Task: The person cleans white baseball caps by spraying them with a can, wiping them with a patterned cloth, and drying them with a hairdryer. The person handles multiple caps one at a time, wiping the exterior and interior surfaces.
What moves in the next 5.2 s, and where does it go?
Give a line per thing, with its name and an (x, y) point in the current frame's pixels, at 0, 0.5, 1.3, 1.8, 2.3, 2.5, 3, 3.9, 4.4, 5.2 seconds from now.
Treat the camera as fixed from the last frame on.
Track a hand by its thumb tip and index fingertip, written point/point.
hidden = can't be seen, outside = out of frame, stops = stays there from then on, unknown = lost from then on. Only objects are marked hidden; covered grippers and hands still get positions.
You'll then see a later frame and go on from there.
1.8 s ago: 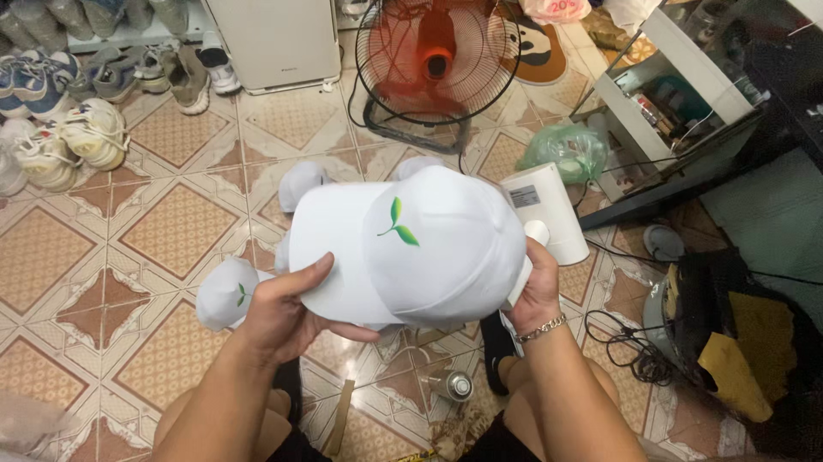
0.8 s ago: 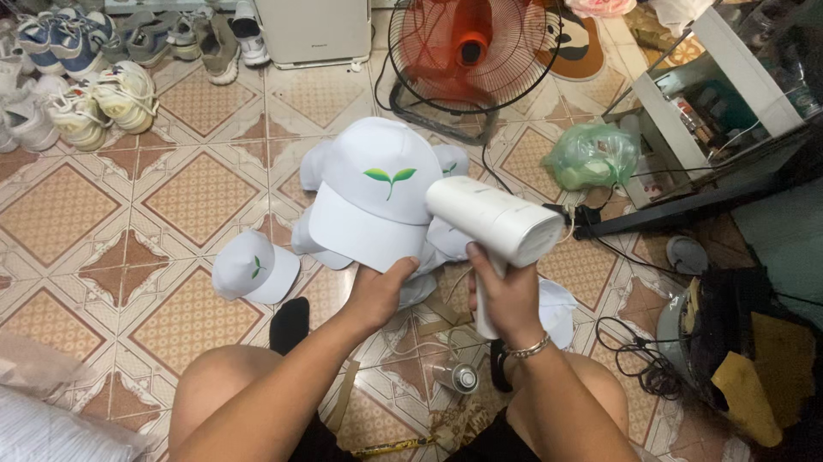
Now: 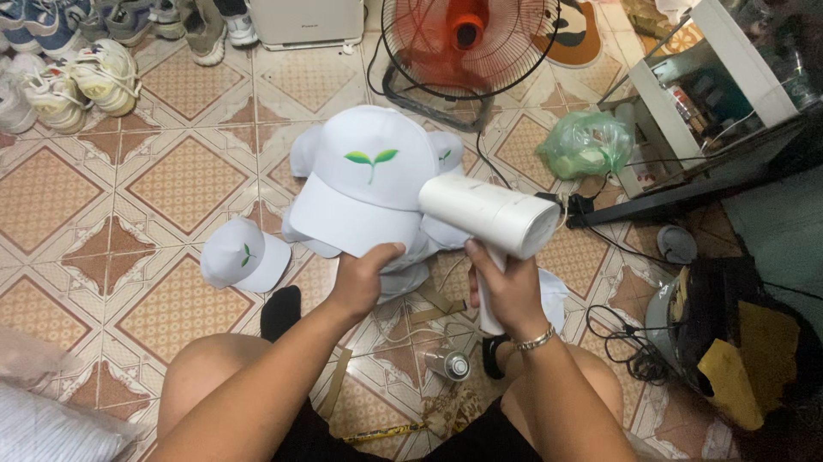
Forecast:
white baseball cap with green sprout logo: (364, 180) (363, 185) (370, 186) (364, 183) (364, 184) (364, 182) (379, 189) (365, 183) (363, 177) (374, 185)
white handheld steamer-style dryer: (489, 228) (497, 222) (502, 225) (491, 231) (492, 233) (500, 223) (531, 209) (504, 225) (496, 228) (514, 221)
left hand: (396, 248)/(403, 239) (375, 244)/(390, 241) (366, 249)/(385, 243) (370, 251)/(387, 248) (370, 251)/(387, 250) (370, 252)/(384, 253) (386, 269)/(394, 266) (376, 259)/(387, 255) (380, 255)/(393, 249) (383, 258)/(396, 255)
right hand: (468, 247)/(472, 241) (478, 241)/(481, 242) (482, 249)/(484, 246) (477, 255)/(477, 248) (478, 255)/(477, 247) (482, 250)/(483, 242) (516, 226)/(510, 236) (488, 245)/(485, 242) (479, 253)/(480, 250) (491, 247)/(495, 239)

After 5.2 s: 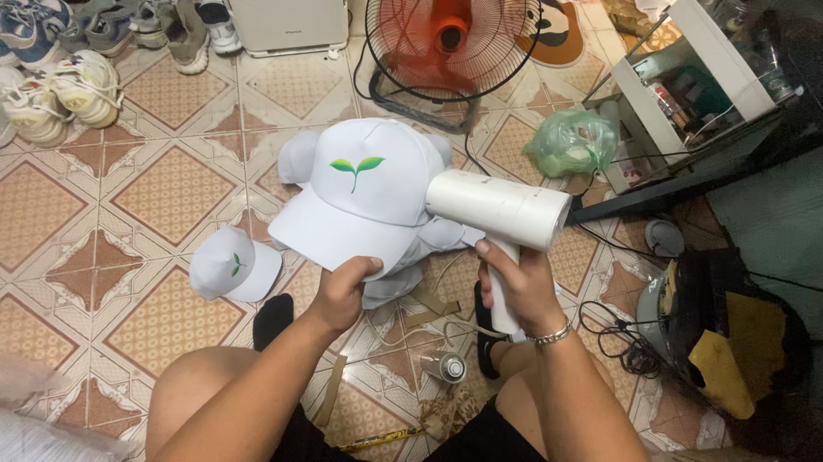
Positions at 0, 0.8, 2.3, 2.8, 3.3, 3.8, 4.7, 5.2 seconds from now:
white baseball cap with green sprout logo: (360, 193) (360, 196) (401, 215) (421, 228) (386, 176) (400, 184) (406, 190) (400, 186)
white handheld steamer-style dryer: (499, 225) (491, 227) (570, 203) (578, 217) (471, 235) (459, 242) (469, 236) (481, 225)
green watermelon-patterned cloth bundle: hidden hidden hidden hidden (345, 153) (364, 172) (365, 177) (358, 173)
left hand: (371, 265)/(384, 262) (391, 276)/(395, 265) (386, 282)/(402, 269) (363, 253)/(393, 232) (383, 256)/(385, 244) (382, 271)/(393, 240) (385, 273)/(394, 231) (384, 265)/(388, 243)
right hand: (477, 250)/(481, 243) (470, 259)/(474, 252) (524, 224)/(524, 226) (512, 234)/(521, 236) (460, 267)/(467, 250) (454, 273)/(465, 236) (454, 271)/(461, 237) (464, 257)/(471, 242)

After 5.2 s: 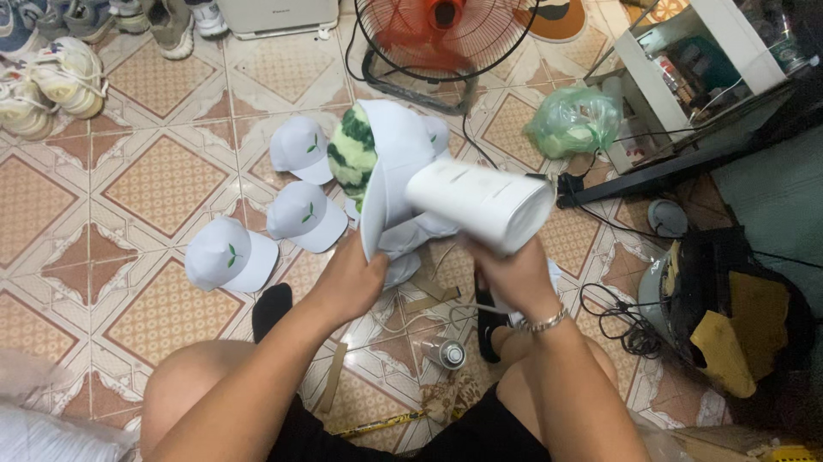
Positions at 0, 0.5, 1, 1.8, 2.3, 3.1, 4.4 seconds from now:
white baseball cap with green sprout logo: (395, 167) (258, 165) (264, 177) (430, 217) (441, 234) (438, 218) (340, 172)
white handheld steamer-style dryer: (481, 208) (371, 278) (383, 366) (367, 380) stops
green watermelon-patterned cloth bundle: (351, 154) (196, 153) (204, 154) (409, 257) (429, 280) (314, 330) (307, 347)
silver spray can: (445, 353) (445, 353) (445, 353) (445, 353) (445, 353) (445, 353) (452, 323)
left hand: (380, 250)/(384, 227) (261, 181)/(270, 169) (268, 205)/(277, 191) (453, 307)/(436, 241) (426, 298)/(437, 266) (363, 302)/(332, 270) (342, 213)/(329, 197)
right hand: (463, 241)/(469, 225) (397, 307)/(398, 283) (393, 381)/(391, 361) (468, 223)/(465, 222) (485, 231)/(483, 233) (492, 238)/(487, 232) (492, 304)/(468, 269)

